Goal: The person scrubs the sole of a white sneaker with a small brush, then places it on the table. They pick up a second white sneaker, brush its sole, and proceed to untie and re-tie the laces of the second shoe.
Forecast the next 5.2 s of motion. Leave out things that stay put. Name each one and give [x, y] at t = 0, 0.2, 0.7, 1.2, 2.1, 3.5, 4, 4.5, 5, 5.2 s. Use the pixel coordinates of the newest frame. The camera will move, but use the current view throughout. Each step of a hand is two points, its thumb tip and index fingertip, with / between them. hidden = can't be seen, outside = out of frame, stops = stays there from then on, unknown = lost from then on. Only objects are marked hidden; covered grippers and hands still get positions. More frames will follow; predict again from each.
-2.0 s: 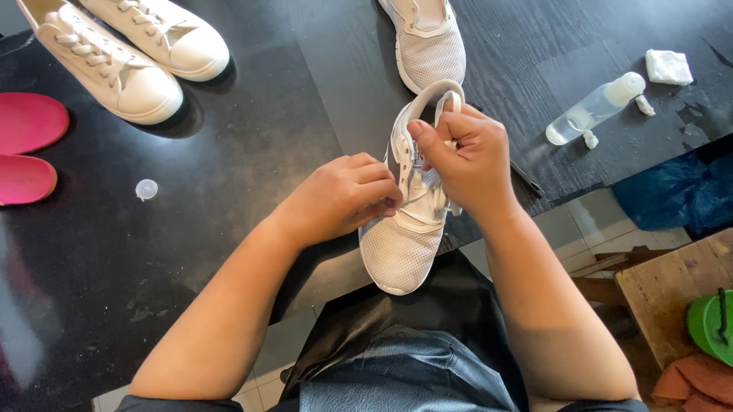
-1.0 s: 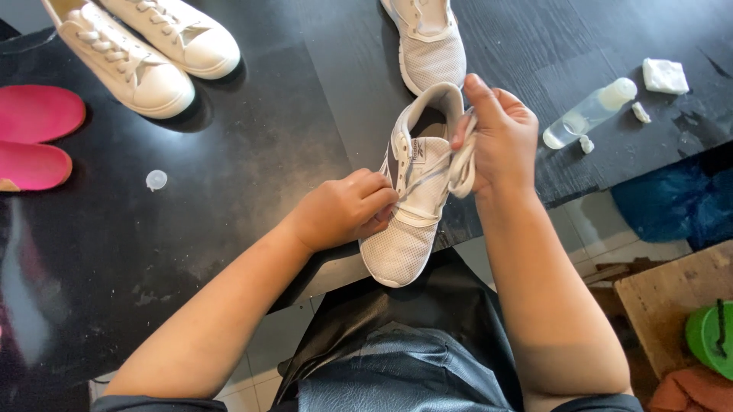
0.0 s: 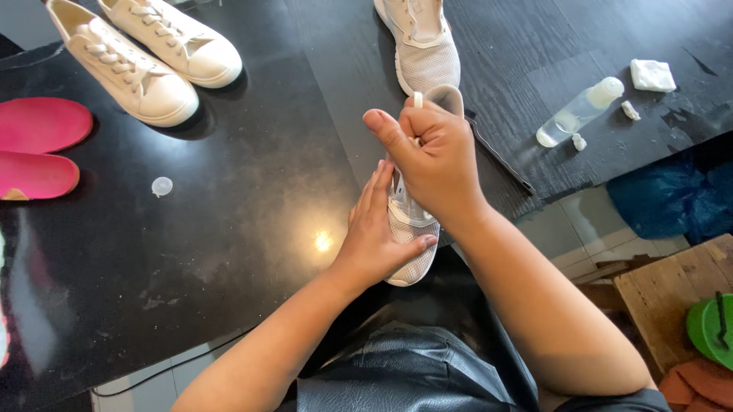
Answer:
white mesh sneaker: [413, 204] [421, 190] [427, 195] [427, 195] [427, 195] [417, 190] stops
white shoelace: [415, 206] [435, 184] [456, 198] [455, 166] [416, 162] [395, 206] [394, 202] [397, 203] stops
left hand: [437, 243]/[392, 157] [437, 242]/[389, 164] [457, 201]/[441, 194] [393, 141]/[402, 168] [319, 117]/[312, 152] [385, 212]/[383, 212] [394, 199]/[377, 203] [398, 198]/[381, 207] [392, 193]/[380, 199] [402, 192]/[388, 197]
right hand: [375, 115]/[402, 160] [434, 91]/[456, 150] [427, 157]/[457, 188] [492, 158]/[483, 123] [547, 125]/[544, 159] [403, 204]/[412, 196] [413, 197]/[413, 195] [407, 197]/[409, 194] stops

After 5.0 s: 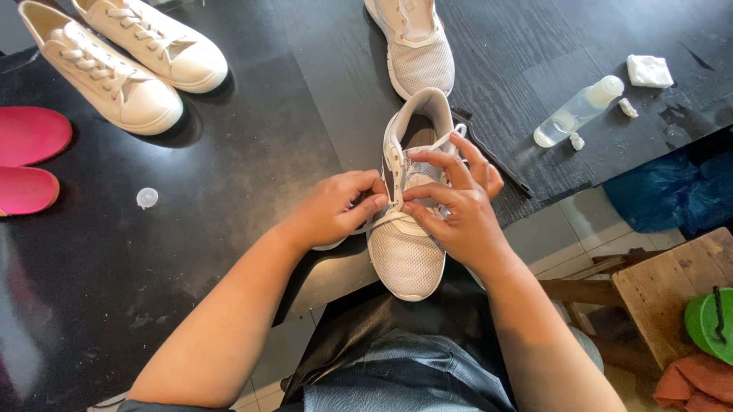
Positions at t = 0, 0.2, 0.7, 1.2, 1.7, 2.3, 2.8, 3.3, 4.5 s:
white mesh sneaker: [412, 197] [413, 195] [413, 197] [415, 197] [414, 196] [416, 196] [417, 195] [423, 194] [428, 192]
white shoelace: [389, 215] [394, 211] [402, 215] [403, 216] [412, 211] [415, 208] [436, 198] [443, 195] [356, 163]
left hand: [386, 200]/[374, 206] [396, 198]/[382, 203] [399, 221]/[384, 218] [396, 225]/[392, 219] [397, 205]/[394, 201] [393, 202]/[400, 203] [393, 204]/[398, 208] [402, 212]/[398, 210] [300, 132]/[309, 143]
right hand: [401, 205]/[406, 202] [399, 204]/[405, 200] [410, 199]/[413, 209] [409, 200]/[413, 207] [411, 198]/[422, 199] [419, 192]/[418, 199] [467, 189]/[434, 178] [468, 161]/[462, 177] [448, 140]/[442, 143]

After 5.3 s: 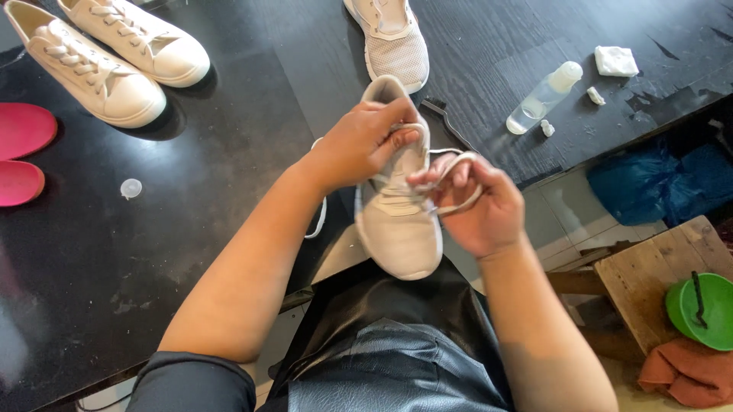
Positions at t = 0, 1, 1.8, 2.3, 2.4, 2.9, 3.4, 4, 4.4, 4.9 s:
white mesh sneaker: [396, 183] [376, 186] stops
white shoelace: [429, 189] [494, 202] [426, 183] [423, 190] [418, 198] [417, 202] [414, 203] [413, 203] [408, 203] [400, 204]
left hand: [420, 134]/[410, 129] [423, 149]/[426, 129] [409, 185]/[396, 189] [407, 184]/[392, 184] [411, 183]/[396, 182] [399, 179]/[393, 181] [405, 182]/[397, 186] [406, 181]/[398, 186] [405, 175]/[393, 180] [406, 174]/[395, 178]
right hand: [477, 164]/[459, 187] [686, 157]/[649, 123] [431, 190]/[440, 174] [415, 195]/[422, 166] [414, 190]/[413, 179] [421, 195]/[422, 194] [424, 199]/[433, 208] [422, 200]/[423, 199] [412, 202]/[415, 202] [410, 214]/[414, 205]

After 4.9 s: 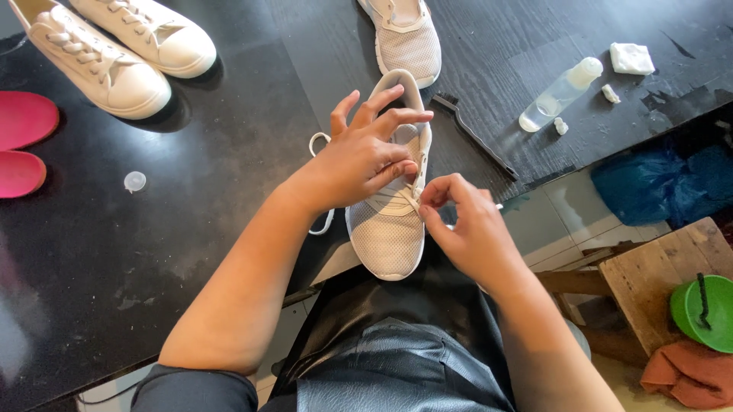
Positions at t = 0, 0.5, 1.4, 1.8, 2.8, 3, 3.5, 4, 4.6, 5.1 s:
white shoelace: [412, 200] [411, 199] [357, 179] [363, 189] [388, 214] [374, 215] [333, 183] [331, 185] [386, 178] [422, 180]
left hand: [419, 169]/[407, 173] [420, 178]/[409, 179] [299, 160]/[307, 183] [361, 164]/[356, 168] [409, 182]/[397, 177] [389, 178]/[386, 172] [276, 145]/[287, 164] [268, 168]/[275, 187] [203, 123]/[226, 158] [411, 175]/[390, 188]
right hand: [423, 211]/[426, 201] [424, 207]/[429, 203] [428, 187]/[432, 199] [431, 189]/[433, 203] [427, 189]/[431, 201] [425, 189]/[431, 199] [405, 205]/[406, 190] [390, 171]/[394, 164] [581, 120]/[570, 117] [394, 200]/[395, 142]

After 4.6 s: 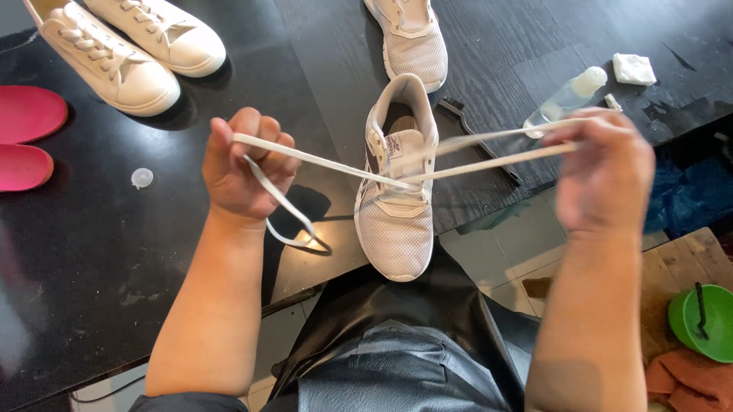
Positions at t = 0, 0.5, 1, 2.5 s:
white shoelace: [395, 182] [431, 184] [391, 176] [378, 226]
left hand: [220, 124]/[240, 159] [420, 179]/[399, 191] [212, 70]/[221, 100] [243, 74]/[234, 46]
right hand: [586, 130]/[575, 126] [403, 203]/[405, 146] [448, 213]/[448, 231] [345, 286]/[371, 284]

